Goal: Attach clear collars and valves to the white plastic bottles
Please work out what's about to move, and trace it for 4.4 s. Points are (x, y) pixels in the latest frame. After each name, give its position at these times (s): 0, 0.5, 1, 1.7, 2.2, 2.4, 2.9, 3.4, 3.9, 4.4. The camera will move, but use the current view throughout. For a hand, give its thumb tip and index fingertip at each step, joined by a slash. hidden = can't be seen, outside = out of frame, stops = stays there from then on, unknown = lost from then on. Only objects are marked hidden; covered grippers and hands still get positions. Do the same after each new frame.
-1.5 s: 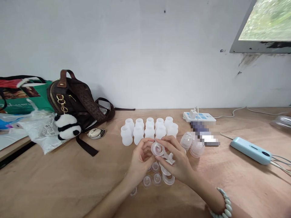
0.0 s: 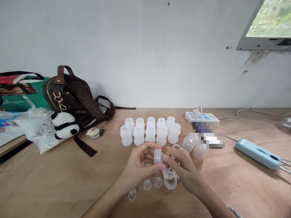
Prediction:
white plastic bottle: (126, 136) (126, 136) (126, 135) (129, 143) (145, 148) (145, 148) (148, 147) (152, 153) (150, 152) (153, 156)
clear silicone nipple valve: (162, 157) (163, 158) (167, 158) (174, 151) (173, 151) (171, 150) (173, 145) (178, 150) stops
clear screw collar ring: (158, 156) (157, 156) (161, 156) (167, 150) (167, 150) (165, 149) (167, 145) (171, 151) (169, 150) (172, 152)
left hand: (167, 167)/(162, 150) (163, 169)/(158, 148) (139, 144)/(131, 135) (129, 143)/(125, 135) (144, 138)/(139, 144) (144, 142)/(139, 143) (149, 150)/(140, 142) (153, 155)/(143, 147) (151, 154)/(142, 147) (153, 164)/(145, 151)
right hand: (163, 155)/(172, 169) (166, 156)/(172, 171) (158, 162)/(157, 148) (164, 153)/(165, 141) (170, 153)/(166, 149) (165, 154)/(164, 145) (168, 150)/(166, 140) (169, 154)/(169, 134) (168, 156)/(166, 145) (166, 148)/(168, 152)

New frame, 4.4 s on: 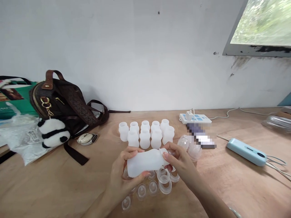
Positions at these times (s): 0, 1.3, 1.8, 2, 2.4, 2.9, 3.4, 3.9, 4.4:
white plastic bottle: (145, 162) (141, 160) (139, 161) (141, 164) (114, 147) (122, 144) stops
clear silicone nipple valve: (169, 156) (169, 154) (168, 154) (165, 154) (104, 135) (119, 133) stops
clear screw collar ring: (164, 157) (160, 155) (159, 156) (157, 157) (107, 140) (120, 137) stops
clear dome cap: (184, 144) (171, 154) (170, 154) (166, 153) (104, 135) (119, 132) stops
clear silicone nipple valve: (120, 190) (120, 190) (120, 190) (120, 190) (120, 190) (120, 190) (121, 188) (134, 161) (159, 162)
clear screw collar ring: hidden (162, 174) (162, 174) (162, 174) (162, 174) (162, 174) (163, 175) (165, 158) (159, 162)
left hand: (146, 170)/(138, 157) (142, 162)/(132, 155) (145, 167)/(136, 155) (146, 178)/(143, 160) (121, 149)/(117, 143) (125, 147)/(119, 142) (120, 191)/(123, 185) (134, 166)/(133, 157) (160, 168)/(157, 156)
right hand: (159, 153)/(161, 156) (168, 162)/(168, 150) (167, 163)/(167, 149) (166, 161)/(165, 142) (183, 137)/(183, 132) (179, 139)/(180, 137) (165, 182)/(159, 173) (168, 162)/(165, 151) (162, 167)/(156, 153)

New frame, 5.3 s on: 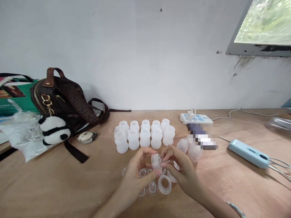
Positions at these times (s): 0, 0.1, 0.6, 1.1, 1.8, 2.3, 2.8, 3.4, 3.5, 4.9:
white plastic bottle: (124, 125) (124, 125) (124, 125) (124, 125) (124, 125) (113, 125) (144, 160) (141, 168) (143, 162) (147, 166)
clear silicone nipple valve: (161, 162) (162, 164) (160, 168) (160, 170) (177, 156) (177, 154) (176, 151) (168, 159) (169, 155) (172, 159)
clear screw collar ring: (156, 162) (157, 164) (154, 169) (152, 171) (170, 154) (170, 153) (169, 152) (162, 161) (163, 157) (166, 160)
left hand: (161, 168)/(156, 156) (162, 172)/(154, 160) (159, 180)/(147, 166) (157, 180)/(146, 166) (111, 126)/(113, 119) (116, 126)/(106, 121) (147, 160)/(144, 148) (148, 161)/(147, 158) (149, 165)/(148, 155) (153, 169)/(154, 159)
right hand: (162, 161)/(166, 165) (162, 163)/(167, 167) (165, 165)/(172, 171) (166, 166)/(171, 171) (165, 161)/(166, 146) (165, 159)/(166, 146) (166, 159)/(167, 145) (164, 166)/(158, 152) (162, 163)/(159, 148) (163, 157)/(166, 161)

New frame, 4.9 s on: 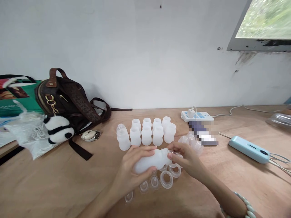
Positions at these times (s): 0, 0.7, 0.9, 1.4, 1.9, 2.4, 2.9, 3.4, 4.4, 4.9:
white plastic bottle: (149, 162) (154, 166) (157, 167) (146, 158) (143, 154) (144, 162) (143, 156) (117, 152) (126, 126) (127, 125)
clear silicone nipple valve: (173, 155) (172, 153) (171, 152) (170, 150) (165, 142) (170, 154) (166, 150) (108, 142) (125, 119) (125, 119)
clear screw collar ring: (167, 156) (168, 160) (169, 160) (162, 153) (158, 147) (162, 156) (158, 152) (111, 146) (126, 123) (126, 122)
clear dome cap: hidden hidden hidden hidden (187, 132) (172, 154) (166, 150) (108, 141) (125, 119) (125, 119)
left hand: (155, 165)/(156, 156) (155, 172)/(161, 163) (153, 177)/(160, 170) (152, 162)/(153, 154) (147, 155)/(147, 147) (154, 165)/(153, 156) (150, 167)/(151, 143) (121, 154)/(115, 143) (129, 140)/(119, 135) (127, 167)/(132, 158)
right hand: (164, 153)/(167, 157) (162, 152)/(173, 162) (162, 152)/(175, 164) (176, 138)/(178, 148) (185, 133)/(188, 130) (170, 161)/(169, 148) (165, 160)/(164, 142) (173, 154)/(173, 131) (171, 151)/(171, 134) (171, 159)/(169, 155)

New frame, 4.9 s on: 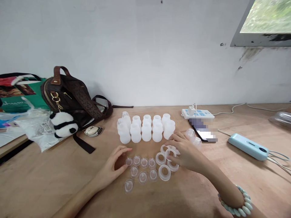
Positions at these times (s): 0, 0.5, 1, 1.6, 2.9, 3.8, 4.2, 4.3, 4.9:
clear silicone nipple valve: (129, 161) (130, 146) (153, 150) (159, 150) (168, 151) (170, 146) (170, 142) (168, 145) (166, 149)
clear screw collar ring: (171, 154) (167, 141) (159, 151) (154, 149) (161, 150) (163, 145) (164, 140) (162, 144) (160, 148)
left hand: (127, 161)/(132, 152) (133, 149)/(132, 143) (157, 155)/(157, 147) (156, 154)/(157, 143) (151, 150)/(155, 148) (133, 161)/(139, 160) (135, 153)/(142, 148) (143, 151)/(146, 138) (137, 134)/(136, 124)
right hand: (169, 154)/(167, 151) (167, 146)/(164, 136) (160, 158)/(155, 146) (161, 151)/(164, 154) (160, 158)/(159, 145) (163, 149)/(164, 138) (164, 146)/(164, 136) (162, 149)/(162, 139) (160, 153)/(159, 142)

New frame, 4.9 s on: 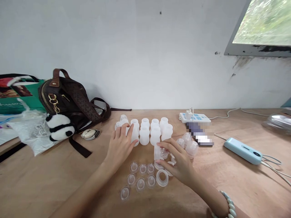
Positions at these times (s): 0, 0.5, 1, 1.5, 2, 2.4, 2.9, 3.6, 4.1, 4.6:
white plastic bottle: (133, 136) (138, 148) (141, 159) (137, 164) (139, 161) (141, 162) (142, 163) (145, 166) (145, 162) (138, 158)
clear silicone nipple valve: (164, 154) (166, 152) (163, 157) (161, 159) (162, 154) (164, 157) (163, 161) (165, 163) (163, 157) (157, 150)
clear screw collar ring: (157, 152) (161, 151) (157, 156) (155, 160) (155, 156) (158, 159) (158, 162) (158, 165) (157, 159) (151, 152)
left hand: (135, 138)/(134, 128) (137, 153)/(139, 144) (144, 161)/(147, 147) (142, 160)/(146, 154) (144, 161)/(145, 153) (146, 164)/(148, 155) (147, 167)/(149, 156) (146, 176)/(151, 162) (146, 168)/(148, 157) (143, 161)/(142, 150)
right hand: (158, 158)/(157, 146) (160, 156)/(160, 144) (161, 159)/(155, 151) (156, 166)/(153, 155) (160, 162)/(156, 140) (158, 163)/(156, 147) (156, 158)/(161, 162) (154, 161)/(163, 165) (167, 147)/(165, 146) (181, 133)/(183, 134)

